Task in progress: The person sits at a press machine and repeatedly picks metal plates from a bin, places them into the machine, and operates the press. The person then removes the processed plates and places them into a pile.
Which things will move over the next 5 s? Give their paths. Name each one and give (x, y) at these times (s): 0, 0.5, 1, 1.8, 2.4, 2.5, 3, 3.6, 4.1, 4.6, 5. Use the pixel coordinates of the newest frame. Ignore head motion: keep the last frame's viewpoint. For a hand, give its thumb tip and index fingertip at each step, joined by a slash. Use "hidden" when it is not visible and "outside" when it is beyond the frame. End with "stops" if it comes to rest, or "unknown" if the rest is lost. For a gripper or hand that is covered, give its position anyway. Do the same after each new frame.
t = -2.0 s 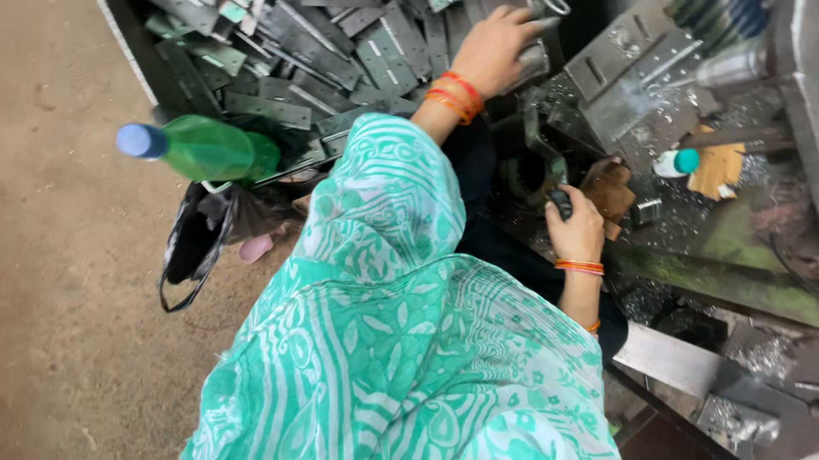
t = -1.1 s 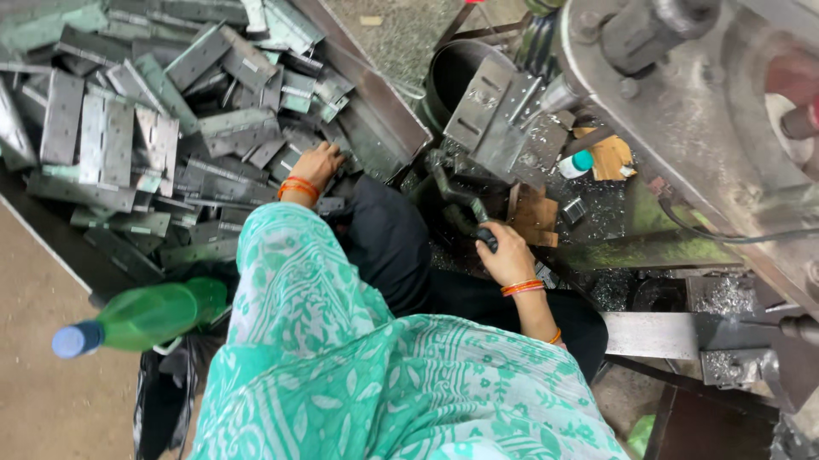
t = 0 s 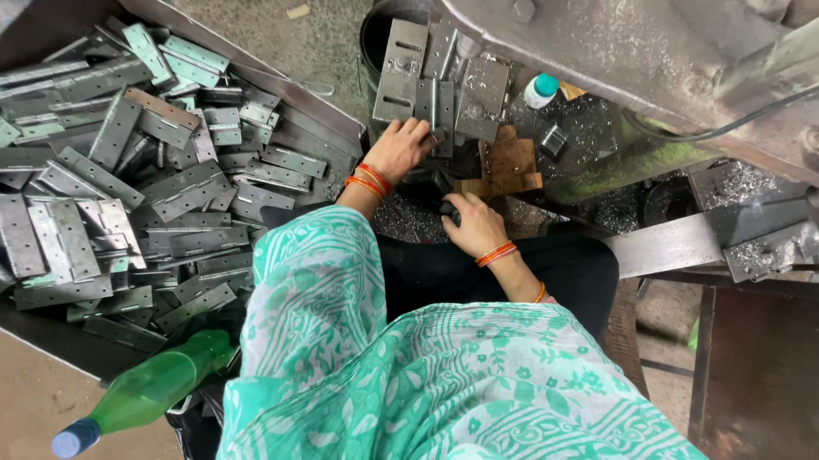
metal lever with black knob: (443, 189) (443, 197) (447, 209) (441, 197) (441, 195) (441, 197) (445, 198) (444, 206) (446, 217) (448, 204) (437, 202)
steel hinge: (438, 112) (449, 68) (454, 81) (455, 92) (450, 86) (450, 86) (452, 74) (455, 68) (458, 63) (462, 62) (444, 93)
left hand: (426, 151)/(433, 140) (427, 138)/(441, 124) (431, 129)/(431, 121) (434, 119)/(431, 116) (431, 116)/(430, 114) (432, 118)/(430, 114) (436, 112)/(434, 104) (441, 108)/(439, 100) (445, 92)/(442, 81) (443, 96)/(440, 86) (427, 156)/(423, 151)
right hand: (444, 222)/(447, 201) (445, 235)/(450, 208) (444, 247)/(449, 220) (444, 233)/(449, 209) (445, 232)/(449, 208) (445, 236)/(447, 214) (450, 239)/(453, 211) (438, 244)/(440, 221) (441, 253)/(445, 229) (447, 243)/(450, 219) (441, 236)/(443, 213)

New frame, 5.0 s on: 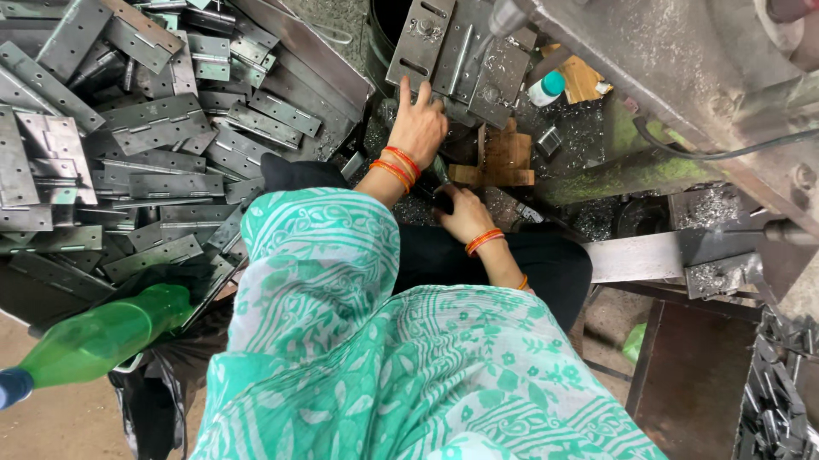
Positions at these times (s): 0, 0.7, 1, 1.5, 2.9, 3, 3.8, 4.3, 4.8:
metal lever with black knob: (435, 179) (442, 169) (443, 163) (458, 173) (445, 176) (447, 176) (438, 177) (440, 185) (439, 195)
steel hinge: (462, 66) (463, 81) (459, 83) (491, 105) (468, 66) (469, 65) (465, 51) (473, 36) (470, 36)
left hand: (434, 130)/(430, 124) (440, 130)/(437, 116) (439, 122)/(435, 110) (453, 88)/(458, 73) (443, 103)/(443, 94) (447, 99)/(444, 92) (449, 91)/(446, 86) (456, 86)/(454, 74) (458, 71)/(449, 62)
right hand: (435, 213)/(439, 191) (443, 200)/(454, 186) (444, 193)/(456, 171) (505, 139)/(513, 128) (445, 222)/(454, 190) (448, 216)/(456, 187) (438, 220)/(444, 196) (432, 230)/(438, 206) (439, 234)/(441, 207)

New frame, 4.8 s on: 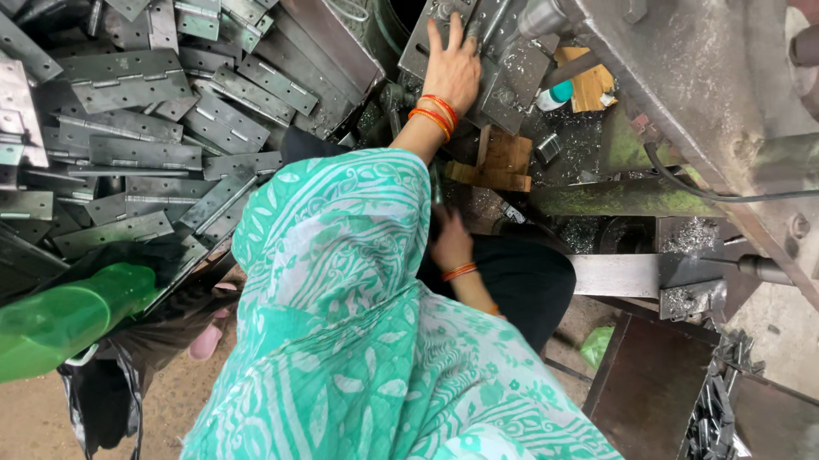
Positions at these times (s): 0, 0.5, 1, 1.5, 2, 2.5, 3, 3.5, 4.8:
metal lever with black knob: (436, 189) (431, 170) (427, 156) (425, 159) (432, 156) (435, 164) (426, 184) (434, 165) (432, 162)
steel hinge: (494, 28) (444, 63) (223, 97) hidden hidden hidden hidden hidden hidden
steel hinge: hidden hidden hidden (254, 113) (493, 58) (469, 50) (478, 45) (479, 38) (484, 21)
left hand: (477, 63)/(468, 52) (418, 87)/(432, 63) (236, 124)/(253, 102) (243, 101)/(265, 88) (439, 70)/(468, 57) (430, 114)/(448, 99) (435, 97)/(460, 79) (450, 81)/(449, 67) (458, 70)/(455, 57)
right hand: (433, 229)/(438, 201) (433, 211)/(441, 185) (430, 199)/(436, 176) (427, 200)/(433, 176) (430, 199)/(435, 174) (429, 200)/(441, 175) (416, 221)/(424, 195) (432, 202)/(443, 180) (428, 204)/(438, 179)

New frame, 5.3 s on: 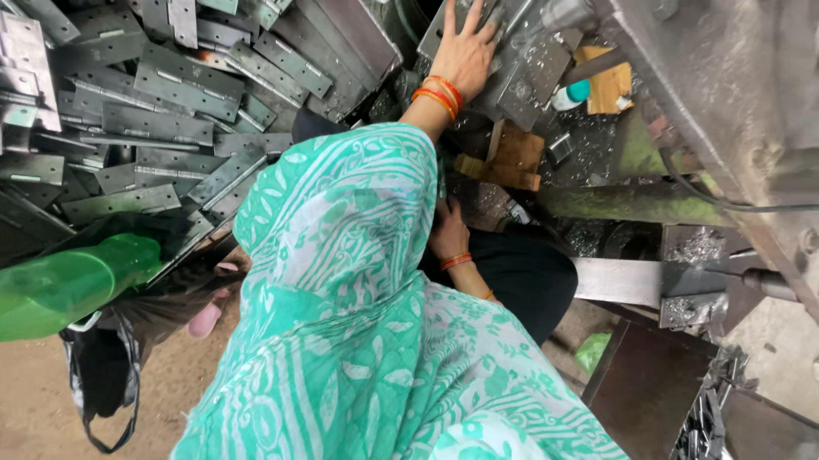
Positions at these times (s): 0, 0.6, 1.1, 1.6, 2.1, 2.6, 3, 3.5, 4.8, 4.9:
metal lever with black knob: (442, 181) (462, 156) (459, 158) (465, 171) (465, 171) (462, 160) (445, 183) (443, 188) (446, 186) (439, 190)
steel hinge: (516, 23) (497, 62) (497, 65) (510, 105) (495, 84) (501, 68) (504, 59) (499, 50) (514, 40) (511, 38)
left hand: (492, 55)/(494, 39) (469, 107)/(464, 102) (468, 107)/(469, 92) (490, 99)/(492, 78) (467, 71)/(481, 37) (469, 99)/(476, 82) (472, 97)/(474, 85) (472, 91)/(469, 77) (489, 74)/(485, 69) (485, 76)/(483, 68)
right hand: (424, 221)/(433, 201) (455, 191)/(465, 169) (460, 189)/(470, 169) (509, 149)/(534, 125) (495, 131)/(499, 114) (457, 204)/(473, 169) (426, 226)/(436, 202) (434, 221)/(444, 196) (437, 231)/(450, 203) (428, 227)/(437, 202)

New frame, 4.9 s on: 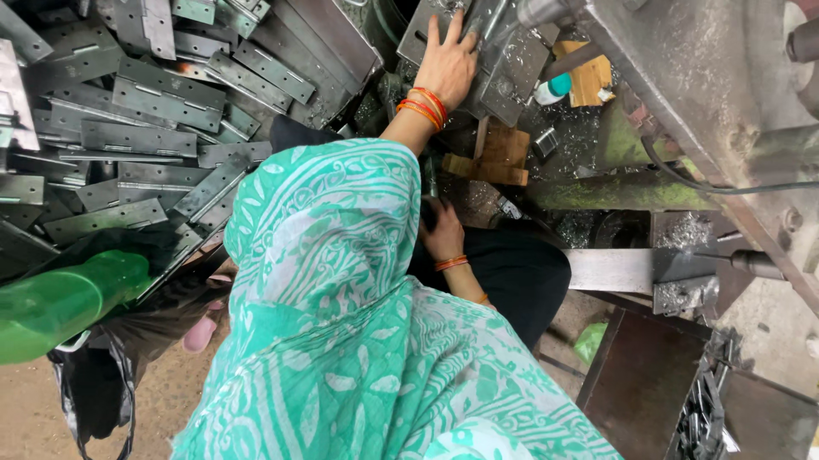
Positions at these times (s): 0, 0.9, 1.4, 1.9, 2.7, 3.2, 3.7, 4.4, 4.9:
metal lever with black knob: (429, 179) (441, 176) (420, 153) (429, 148) (431, 139) (441, 144) (439, 157) (437, 151) (432, 170)
steel hinge: (494, 26) (505, 23) (265, 89) hidden hidden hidden hidden hidden hidden
steel hinge: (251, 84) (251, 84) (248, 82) (246, 80) (286, 37) (535, 29) (508, 24) (494, 21) (487, 32)
left hand: (470, 64)/(468, 56) (482, 53)/(482, 39) (273, 108)/(279, 83) (263, 82)/(277, 67) (263, 64)/(267, 25) (457, 87)/(467, 51) (447, 93)/(459, 81) (452, 79)/(452, 63) (455, 85)/(453, 73)
right hand: (419, 216)/(427, 191) (428, 219)/(434, 199) (425, 187)/(431, 168) (433, 191)/(439, 172) (430, 186)/(436, 165) (433, 187)/(441, 162) (427, 199)/(440, 176) (433, 198)/(443, 169) (417, 210)/(420, 188)

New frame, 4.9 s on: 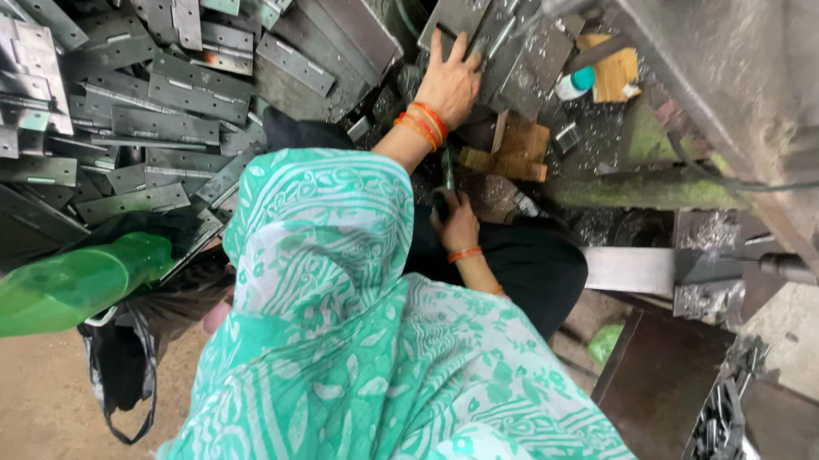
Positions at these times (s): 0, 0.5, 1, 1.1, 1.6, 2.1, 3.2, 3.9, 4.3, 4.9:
metal lever with black knob: (448, 172) (454, 152) (446, 170) (446, 167) (442, 175) (452, 158) (447, 182) (458, 147) stops
steel hinge: (502, 38) (503, 24) (498, 26) (503, 23) (504, 17) (509, 23) (516, 10) (517, 9) (495, 53) (511, 59)
left hand: (471, 86)/(469, 74) (477, 72)/(469, 68) (478, 68)/(472, 59) (476, 69)/(472, 57) (483, 58)/(479, 47) (478, 66)/(485, 48) (498, 33)/(495, 19) (480, 64)/(474, 55) (460, 116)/(455, 104) (489, 84)/(491, 72)
right hand: (432, 213)/(436, 191) (454, 197)/(468, 171) (431, 212)/(435, 192) (431, 212)/(435, 190) (437, 207)/(443, 185) (451, 192)/(461, 172) (436, 208)/(447, 187) (458, 189)/(472, 163) (457, 191)/(469, 168) (458, 191)/(465, 168)

